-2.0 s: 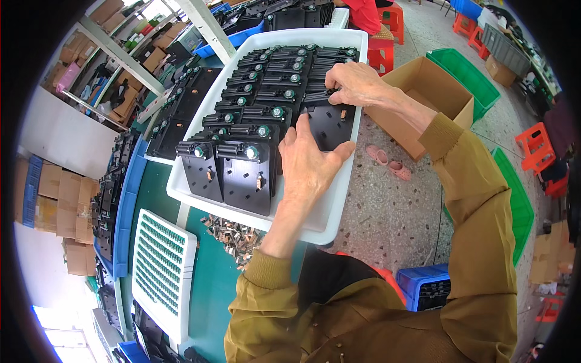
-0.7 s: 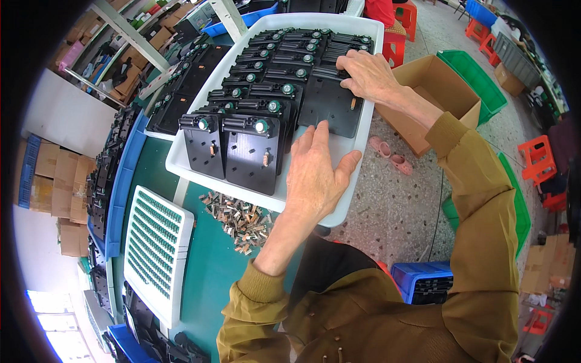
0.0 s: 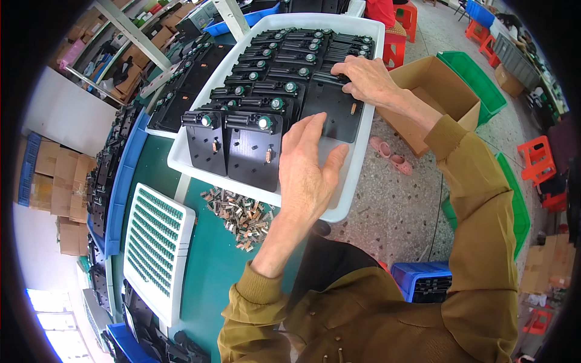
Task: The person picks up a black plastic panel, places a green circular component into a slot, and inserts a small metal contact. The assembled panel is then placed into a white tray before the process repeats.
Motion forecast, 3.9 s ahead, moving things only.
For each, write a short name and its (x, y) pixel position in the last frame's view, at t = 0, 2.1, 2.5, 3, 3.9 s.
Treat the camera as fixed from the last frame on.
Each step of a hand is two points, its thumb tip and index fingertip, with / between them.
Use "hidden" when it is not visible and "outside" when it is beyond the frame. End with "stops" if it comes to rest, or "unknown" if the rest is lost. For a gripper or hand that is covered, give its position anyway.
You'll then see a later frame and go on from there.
black plastic panel with green component: (332, 107) (333, 117) (336, 119) (334, 116) (333, 115)
left hand: (340, 150)/(321, 116) (293, 150)/(297, 127) (307, 163)/(310, 136) (307, 161)/(309, 137) (304, 157)/(305, 140)
right hand: (348, 87)/(337, 74) (326, 89)/(313, 69) (317, 87)/(297, 68) (314, 85)/(298, 69) (338, 86)/(329, 76)

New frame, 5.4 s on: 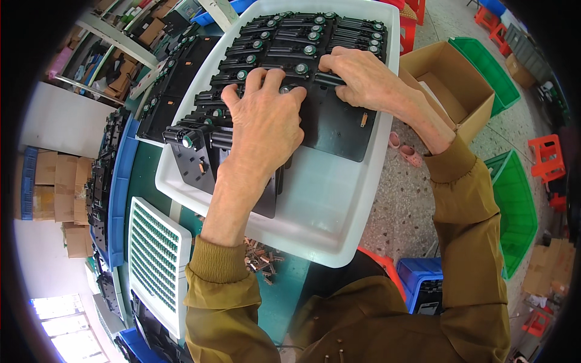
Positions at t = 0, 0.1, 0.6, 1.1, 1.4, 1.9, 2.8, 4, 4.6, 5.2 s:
black plastic panel with green component: (338, 118) (339, 117) (338, 118) (338, 108) (346, 86) (348, 89) (340, 109) (339, 115) (340, 122) hidden
left hand: (289, 120)/(296, 100) (289, 119)/(297, 100) (293, 122)/(301, 94) (322, 187)/(331, 166) (316, 175)/(322, 166) (317, 162)/(312, 146) (313, 175)/(319, 162) (325, 173)/(334, 151) (287, 203)/(304, 178) (228, 299)/(214, 287)
right hand: (344, 84)/(335, 72) (346, 85)/(335, 72) (345, 84)/(327, 68) (341, 71)/(327, 58) (351, 54)/(333, 36) (353, 56)/(335, 39) (345, 80)/(332, 59) (356, 88)/(339, 74) (349, 115)/(338, 102) (254, 287)/(233, 287)

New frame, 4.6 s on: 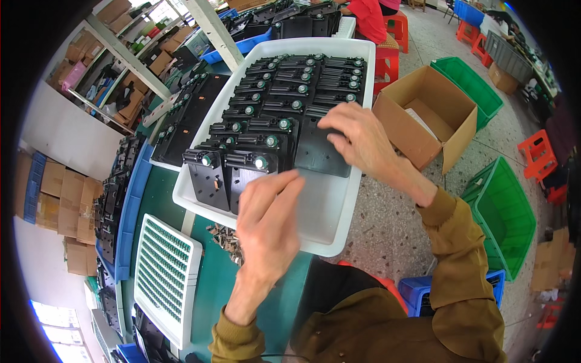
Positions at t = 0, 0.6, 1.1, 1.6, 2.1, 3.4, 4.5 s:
black plastic panel: hidden hidden outside outside outside (224, 330) (228, 322)
left hand: (283, 208)/(295, 184) (231, 307)/(218, 293) (264, 297)/(250, 287) (244, 293)/(219, 276) (245, 299)/(233, 295) (199, 316)/(186, 315) (228, 312)/(217, 308)
right hand: (332, 140)/(321, 129) (256, 281)/(237, 281) (171, 350)/(168, 348) (171, 362)/(166, 352) (145, 345)/(146, 342) (162, 296)/(160, 295) (151, 298)/(148, 293)

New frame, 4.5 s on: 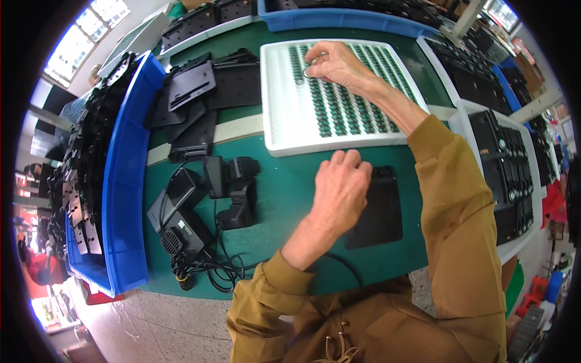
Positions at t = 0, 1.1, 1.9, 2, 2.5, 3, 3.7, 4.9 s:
green circular component: (308, 73) (376, 167) (375, 167) (375, 167) (374, 168) (375, 168) (372, 164) (372, 164)
left hand: (355, 192)/(360, 179) (343, 183)/(350, 163) stops
right hand: (301, 75)/(300, 69) (380, 168)/(376, 160) (383, 169)/(378, 161) (382, 170)/(377, 162) (385, 162)/(383, 158) (379, 170)/(378, 163) (408, 169)/(401, 160) (414, 191)/(408, 187)

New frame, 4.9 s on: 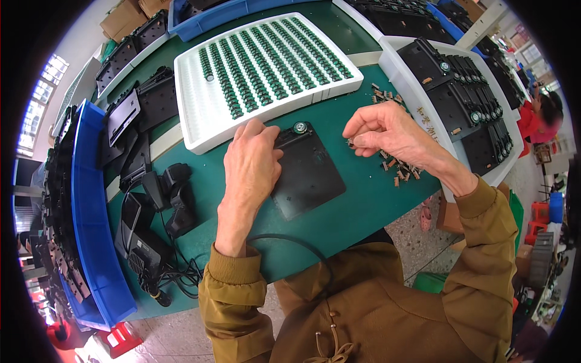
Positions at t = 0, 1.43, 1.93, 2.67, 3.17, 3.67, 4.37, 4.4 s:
black plastic panel: (306, 172) (309, 175) (309, 174) (305, 173) (314, 183) (456, 147) (485, 144) (486, 144)
green circular component: (300, 128) (300, 128) (300, 128) (300, 128) (319, 131) (480, 103) (509, 141) (509, 141)
small metal contact: (351, 142) (321, 160) (322, 160) (318, 156) (330, 168) (468, 145) (494, 157) (495, 156)
left hand: (274, 154)/(274, 138) (273, 156)/(275, 134) (276, 154)/(277, 133) (271, 153)/(272, 132) (280, 157)/(284, 134) (446, 98)/(457, 84) (492, 121)/(500, 120) (493, 120)/(501, 120)
right hand: (356, 143)/(350, 141) (325, 161)/(318, 156) (328, 160)/(321, 155) (334, 159)/(325, 139) (351, 180)/(337, 156) (479, 184)/(483, 176) (467, 200)/(477, 193) (467, 200)/(477, 193)

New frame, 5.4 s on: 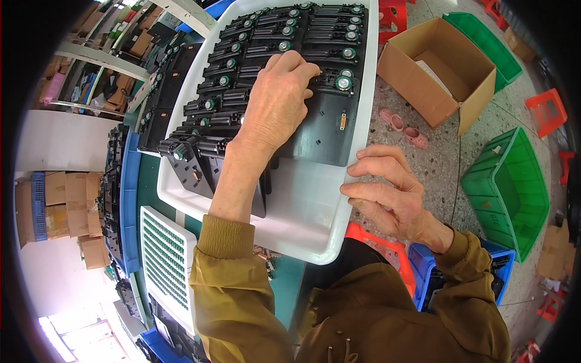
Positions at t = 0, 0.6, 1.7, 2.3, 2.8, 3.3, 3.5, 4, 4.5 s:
black plastic panel: (320, 118) (307, 115) stops
black plastic panel: (164, 329) (164, 329) (164, 329) (165, 331) (180, 326) (203, 321) (219, 314) (236, 315) (237, 316)
left hand: (304, 91)/(314, 72) (268, 131)/(275, 89) (285, 289)/(275, 271) (269, 296)/(256, 281) (216, 294)/(199, 288) (221, 312)/(214, 302) (225, 309)/(211, 294) (234, 298)/(219, 292) (238, 296)/(224, 291)
right hand: (352, 201)/(347, 190) (355, 198)/(351, 190) (172, 335)/(170, 323) (163, 315)/(158, 312) (152, 313)/(156, 312) (185, 286)/(189, 279) (209, 276)/(211, 273) (209, 285)/(214, 281) (168, 275)/(167, 275)

